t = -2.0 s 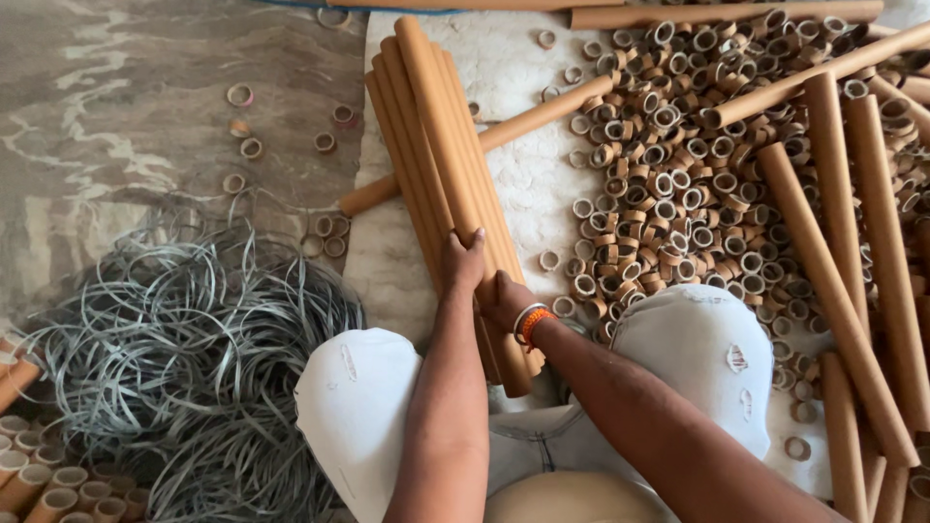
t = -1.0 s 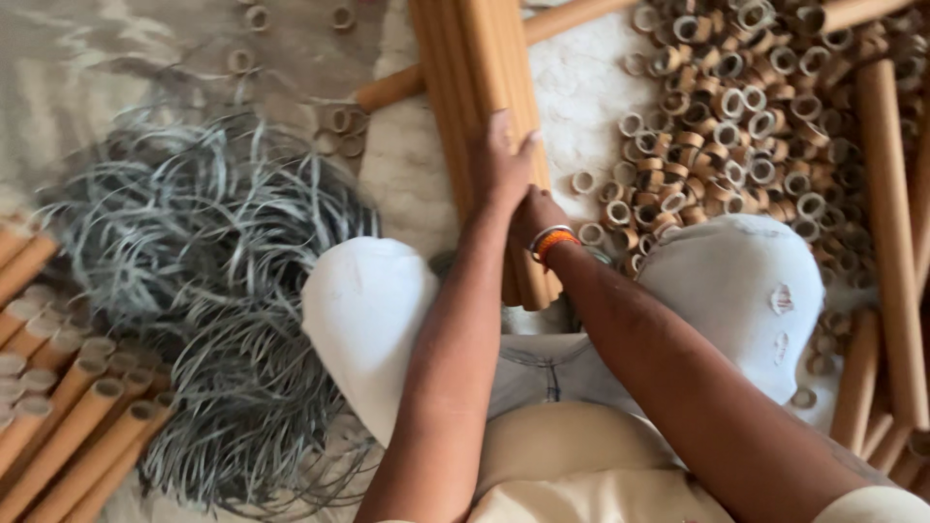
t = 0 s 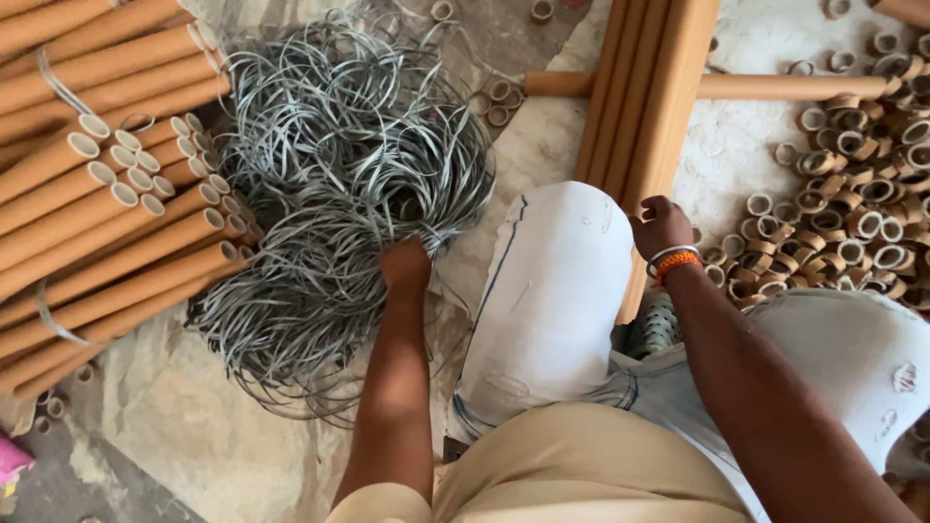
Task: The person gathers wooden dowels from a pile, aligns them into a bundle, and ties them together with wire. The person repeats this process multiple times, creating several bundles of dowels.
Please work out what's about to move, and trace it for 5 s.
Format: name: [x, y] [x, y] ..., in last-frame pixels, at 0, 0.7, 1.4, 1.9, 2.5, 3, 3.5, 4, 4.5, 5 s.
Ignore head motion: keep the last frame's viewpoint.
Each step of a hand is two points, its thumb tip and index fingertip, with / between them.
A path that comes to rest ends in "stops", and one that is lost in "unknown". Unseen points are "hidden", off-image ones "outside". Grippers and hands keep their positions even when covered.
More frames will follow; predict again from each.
bundle of brown cardboard tubes: [641, 113] [640, 110] [653, 132] [653, 132] [653, 132] [653, 132] [653, 132] [653, 132] [653, 132] [636, 157]
gray plastic tying strap: hidden hidden [439, 225] [761, 258] [854, 269] [923, 278] outside outside [660, 147] [623, 199]
left hand: [416, 246]/[414, 242] [414, 243]/[412, 244] [444, 221]/[429, 232] [658, 261]/[627, 243] [860, 380]/[886, 331] [896, 246]/[904, 250] outside outside [603, 120]/[603, 122] [570, 171]/[579, 177]
right hand: [632, 217]/[646, 206] [632, 221]/[643, 209] [629, 185]/[628, 170] unknown

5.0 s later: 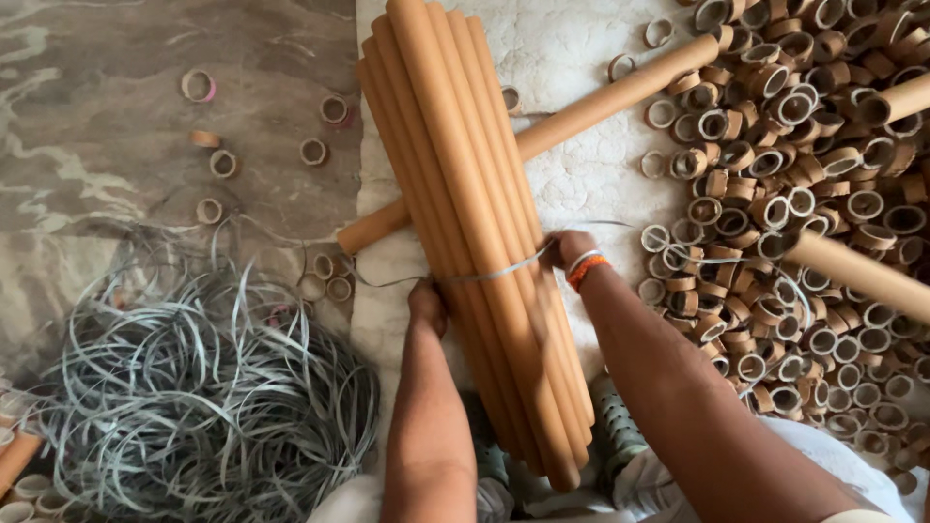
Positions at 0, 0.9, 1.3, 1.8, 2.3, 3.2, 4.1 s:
bundle of brown cardboard tubes: [477, 232] [477, 214] [509, 247] [482, 352] [550, 332] [495, 276] [547, 466]
gray plastic tying strap: [491, 275] [502, 283] [533, 384] hidden hidden [549, 442] hidden
left hand: [426, 274]/[441, 270] [440, 265]/[463, 253] [442, 269]/[466, 248] [449, 346]/[472, 298] [474, 326]/[484, 277] [417, 349]/[414, 301] outside/[532, 515]
right hand: [550, 229]/[538, 236] [531, 224]/[510, 227] [558, 196]/[525, 193] [576, 269]/[542, 262] [613, 252]/[577, 245] [631, 252]/[604, 245] outside/[644, 459]

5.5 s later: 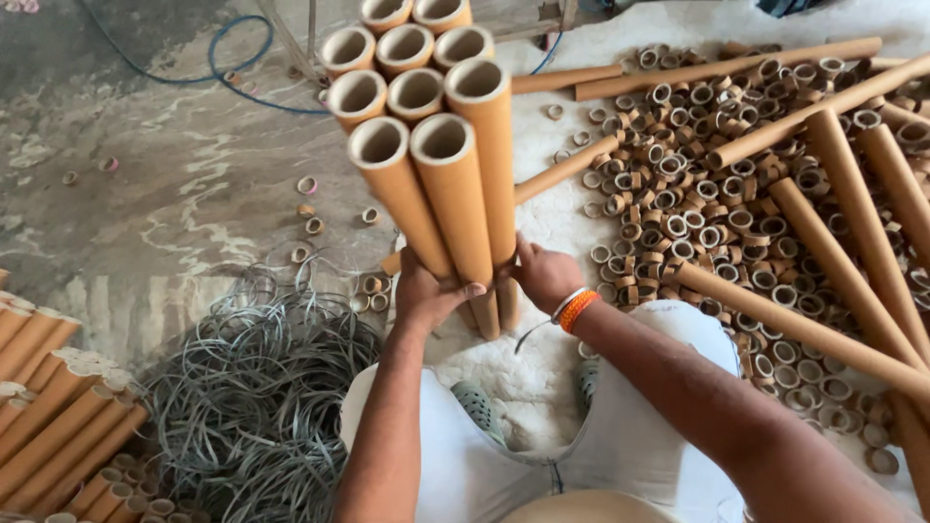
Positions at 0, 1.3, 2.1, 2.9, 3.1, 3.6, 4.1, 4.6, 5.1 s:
bundle of brown cardboard tubes: [443, 174] [407, 181] [410, 169] [413, 171] [401, 167] [390, 169] [395, 169] [403, 166] [419, 156]
gray plastic tying strap: [491, 279] [476, 299] [474, 289] [488, 282] [486, 276] [488, 265] stops
left hand: [485, 288]/[435, 234] [532, 340]/[522, 342] [451, 301]/[452, 292] [462, 297]/[471, 308] [450, 285]/[452, 295] [442, 284]/[448, 287] [450, 284]/[453, 291] [451, 283]/[457, 285] [460, 279]/[469, 283]
right hand: [504, 268]/[515, 229] [482, 281]/[493, 297] [488, 276]/[493, 283] [508, 251]/[515, 245] [511, 249]/[517, 245] [505, 245]/[505, 240] [499, 230]/[499, 224] [497, 219]/[493, 218] [519, 206]/[516, 206]

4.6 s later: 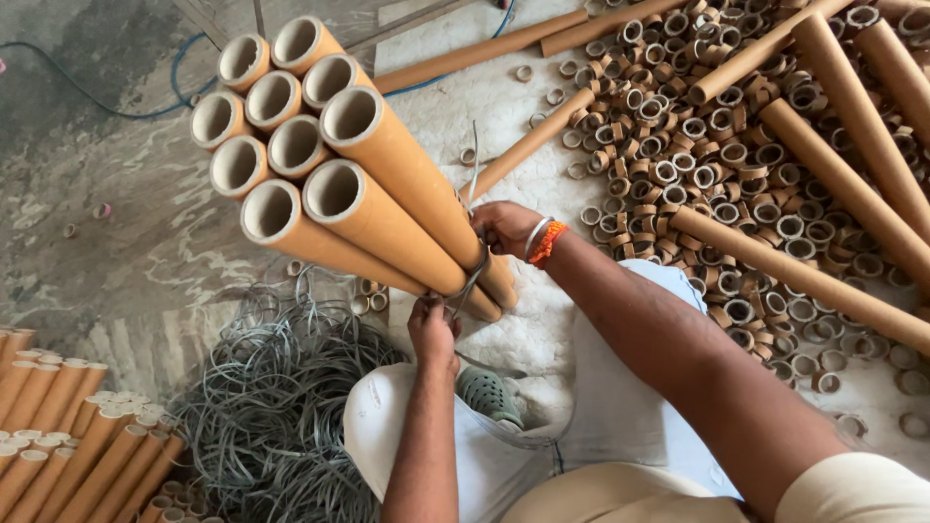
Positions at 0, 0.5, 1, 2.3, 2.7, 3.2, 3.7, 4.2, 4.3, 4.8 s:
bundle of brown cardboard tubes: [363, 186] [375, 173] [384, 193] [384, 185] [363, 206] [362, 203] [344, 211] [354, 190] [360, 192] [349, 194]
left hand: [435, 294]/[442, 295] [443, 289]/[453, 290] [511, 321]/[508, 317] [503, 299]/[498, 305] [497, 287]/[513, 288] [520, 320]/[517, 312] [481, 285]/[496, 282] [495, 315]/[508, 299] [496, 293]/[493, 262] [496, 283]/[489, 260]
right hand: [470, 220]/[467, 220] [486, 206]/[484, 206] [482, 178]/[478, 182] [477, 156]/[477, 164] [516, 321]/[501, 317] [495, 259]/[491, 259] [503, 286]/[485, 272] [508, 241]/[505, 242] [509, 243]/[510, 239] [499, 268]/[491, 265]

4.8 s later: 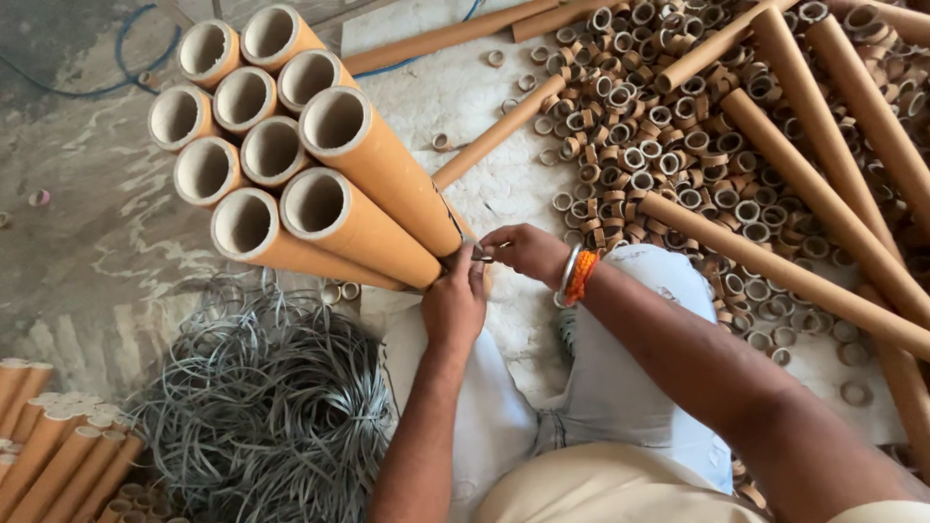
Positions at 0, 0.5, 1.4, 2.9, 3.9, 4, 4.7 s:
bundle of brown cardboard tubes: [327, 174] [338, 197] [344, 167] [310, 184] [313, 184] [307, 192] [308, 196]
left hand: [479, 267]/[472, 244] [452, 315]/[444, 330] [472, 290]/[479, 301] [482, 316]/[472, 308] [486, 274]/[478, 236] [483, 275]/[478, 232] [469, 295]/[460, 303]
right hand: [482, 252]/[473, 250] [480, 230]/[494, 218] [487, 134]/[479, 155] [493, 239]/[473, 238] [491, 237]/[486, 258] [485, 247]/[488, 264] [484, 277]/[491, 263]

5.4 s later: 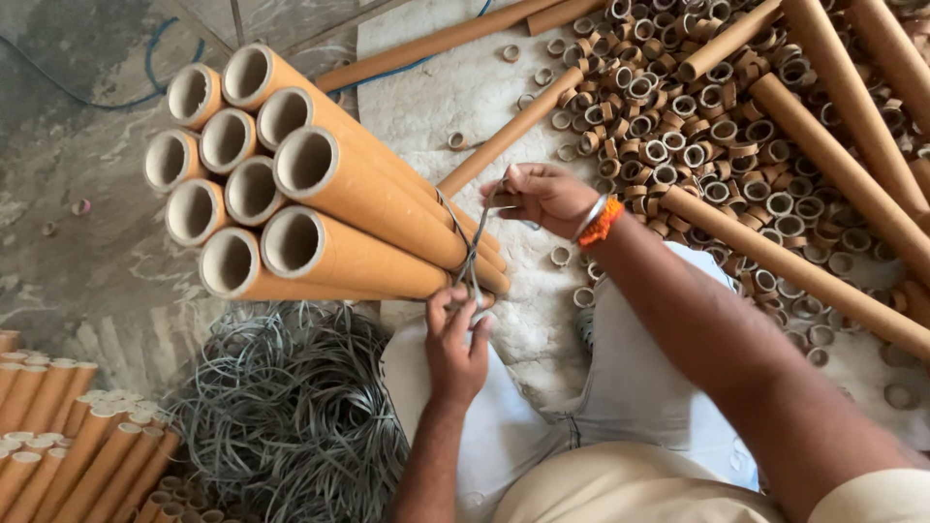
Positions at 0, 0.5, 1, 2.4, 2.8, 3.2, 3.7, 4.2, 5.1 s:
bundle of brown cardboard tubes: [323, 196] [345, 178] [381, 195] [393, 193] [408, 195] [370, 198] [333, 258] outside outside
gray plastic tying strap: [471, 253] [485, 244] [496, 262] [492, 265] [492, 264] [462, 284] [439, 312] outside outside
left hand: [493, 313]/[484, 298] [507, 279]/[509, 286] [532, 306]/[521, 300] [401, 36]/[325, 2] unknown
right hand: [504, 174]/[498, 193] [500, 132]/[490, 153] [485, 150]/[495, 171] [471, 181]/[470, 191] [470, 181]/[465, 193] [467, 194]/[459, 190] [446, 220]/[437, 184] outside [485, 331]/[451, 301]

